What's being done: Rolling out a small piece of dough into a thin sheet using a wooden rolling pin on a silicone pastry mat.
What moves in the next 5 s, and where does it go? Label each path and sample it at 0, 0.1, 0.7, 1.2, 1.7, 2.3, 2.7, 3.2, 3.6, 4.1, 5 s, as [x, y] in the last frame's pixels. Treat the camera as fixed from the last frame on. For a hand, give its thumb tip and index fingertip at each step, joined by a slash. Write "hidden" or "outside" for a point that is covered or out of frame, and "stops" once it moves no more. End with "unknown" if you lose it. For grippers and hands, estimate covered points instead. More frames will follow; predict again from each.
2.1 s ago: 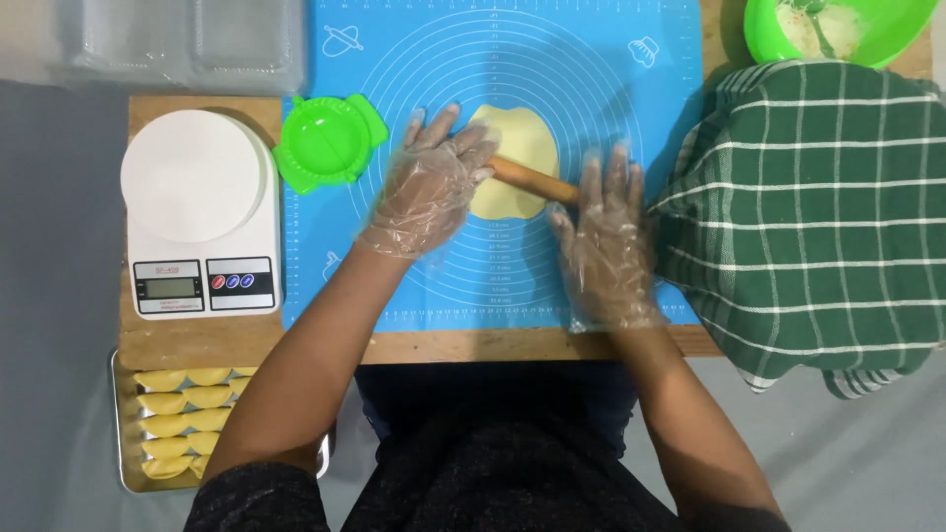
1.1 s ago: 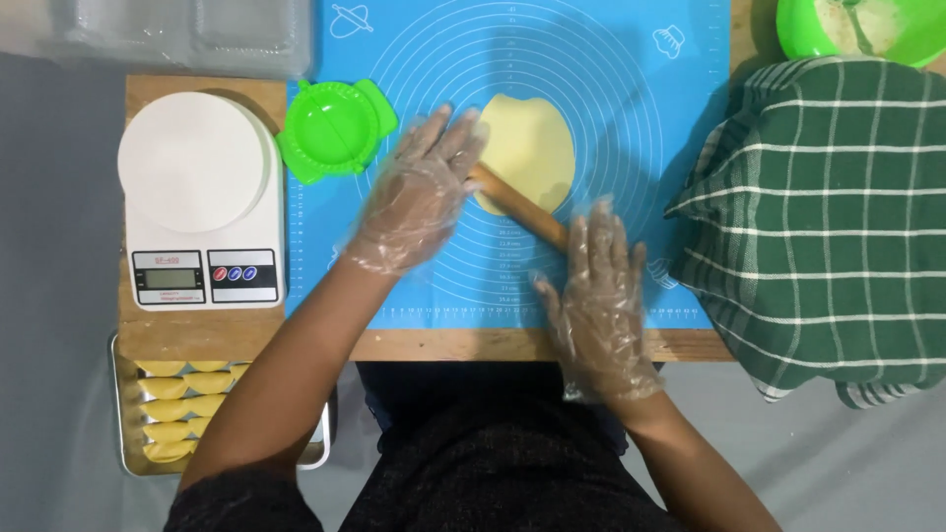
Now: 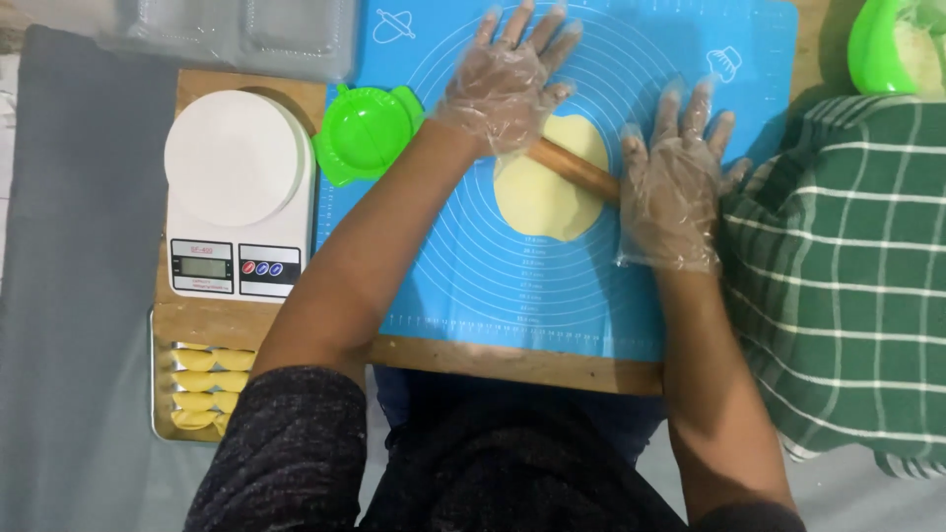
wooden rolling pin: [576, 171] [574, 174] [548, 210] [561, 227] [561, 154] [549, 115] [544, 106] [641, 72] [696, 84] stops
left hand: [560, 80]/[581, 34] [563, 96]/[569, 36] [503, 212]/[502, 150] [509, 230]/[501, 181] [520, 109]/[491, 52] [492, 31]/outside outside [523, 114]/[522, 70] [541, 110]/[539, 90] [539, 115]/[533, 111] [580, 122]/[577, 123]
right hand: [632, 132]/[675, 87] [625, 139]/[667, 90] [590, 201]/[622, 145] [607, 231]/[631, 182] [605, 103]/[640, 47] [608, 16]/outside [590, 90]/[582, 68] [657, 113]/[659, 80] [704, 115]/[717, 79] [671, 101]/[686, 71] [620, 125]/[636, 99]

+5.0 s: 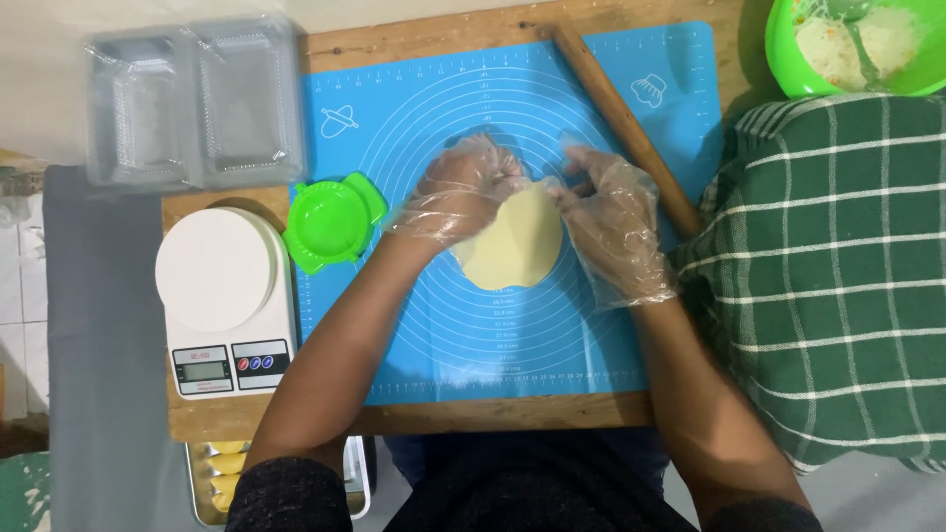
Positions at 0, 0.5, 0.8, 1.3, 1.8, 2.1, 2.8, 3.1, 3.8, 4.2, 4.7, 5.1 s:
pale yellow dough sheet: [510, 236] [509, 245] [500, 253] [486, 259] [488, 238] [497, 243] [488, 220] [487, 227] stops
left hand: [520, 181]/[519, 181] [526, 208]/[524, 203] [499, 216]/[510, 209] [469, 236]/[474, 230] [461, 239]/[465, 222] [460, 228]/[462, 217] [446, 231]/[450, 225] [460, 251]/[463, 234] [455, 273]/[455, 258] [451, 286]/[446, 268] [476, 316]/[466, 293] [479, 288]/[468, 256]
right hand: [554, 181]/[565, 153] [530, 216]/[538, 178] [515, 251]/[512, 221] [512, 247]/[509, 226] [525, 237]/[527, 219] [531, 230]/[535, 210] [531, 239]/[527, 229] [522, 253]/[530, 239] [520, 264]/[524, 263] [515, 272]/[521, 269] [522, 271]/[530, 261] [528, 255]/[529, 240]

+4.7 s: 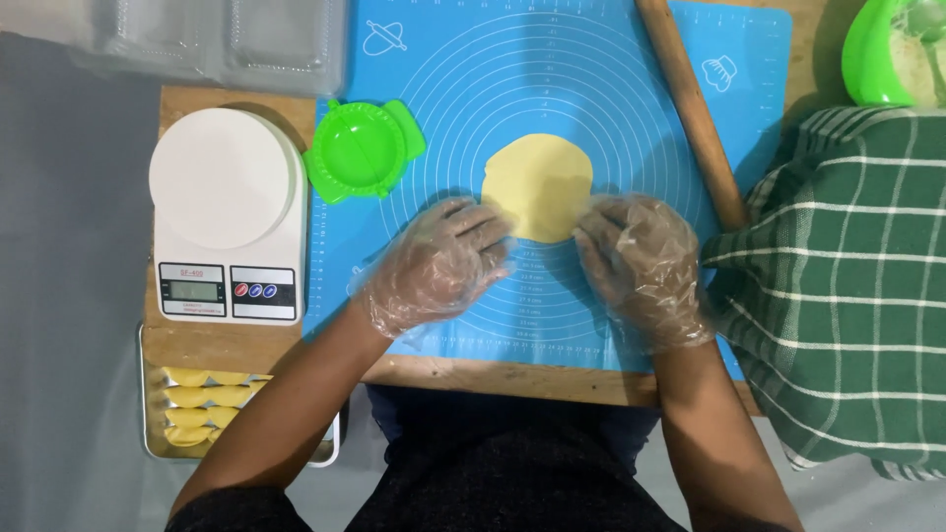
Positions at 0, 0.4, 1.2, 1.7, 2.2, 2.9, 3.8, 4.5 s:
wooden rolling pin: [692, 112] [692, 112] [699, 101] [659, 110] [581, 225] [602, 208] [621, 180] [570, 205]
left hand: [511, 274]/[502, 249] [521, 245]/[511, 210] [561, 299]/[553, 244] [525, 250]/[493, 178] [523, 214]/[509, 135] [595, 135]/[607, 75] [577, 135]/[568, 118] [507, 194]/[503, 145]
right hand: [571, 234]/[580, 225] [578, 218]/[583, 203] [690, 169]/[705, 121] [691, 181]/[700, 140] [617, 279]/[603, 234] [619, 210]/[680, 151] [664, 133]/[704, 76] [612, 181]/[639, 132]

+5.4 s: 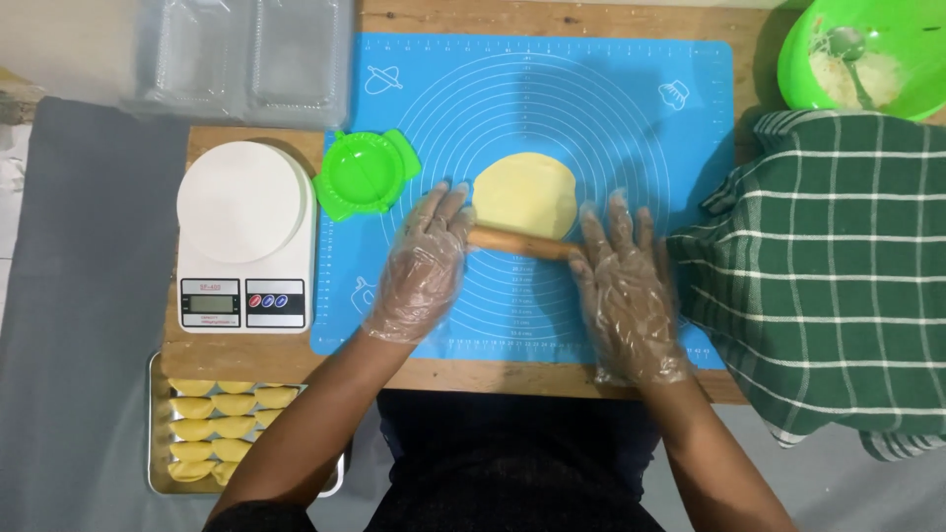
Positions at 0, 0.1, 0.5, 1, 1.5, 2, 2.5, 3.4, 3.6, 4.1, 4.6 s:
wooden rolling pin: [541, 248] [537, 241] [548, 201] [538, 209] [529, 229] [528, 246] [546, 204] [559, 245] [565, 216] [571, 170] [572, 210]
left hand: [473, 241]/[469, 214] [476, 237]/[469, 206] [519, 143]/[520, 94] [501, 156]/[512, 107] [487, 208]/[490, 150] [476, 236]/[473, 188] [503, 180]/[490, 127] [499, 238]/[493, 199] [520, 208]/[504, 164] [522, 135]/[508, 82] [525, 215]/[524, 159]
right hand: [572, 257]/[589, 215] [573, 239]/[590, 198] [588, 164]/[617, 122] [573, 197]/[600, 149] [551, 227]/[580, 184] [558, 276]/[571, 231] [578, 170]/[600, 128] [584, 258]/[603, 218] [598, 199]/[627, 163] [587, 99]/[616, 48] [602, 189]/[629, 145]

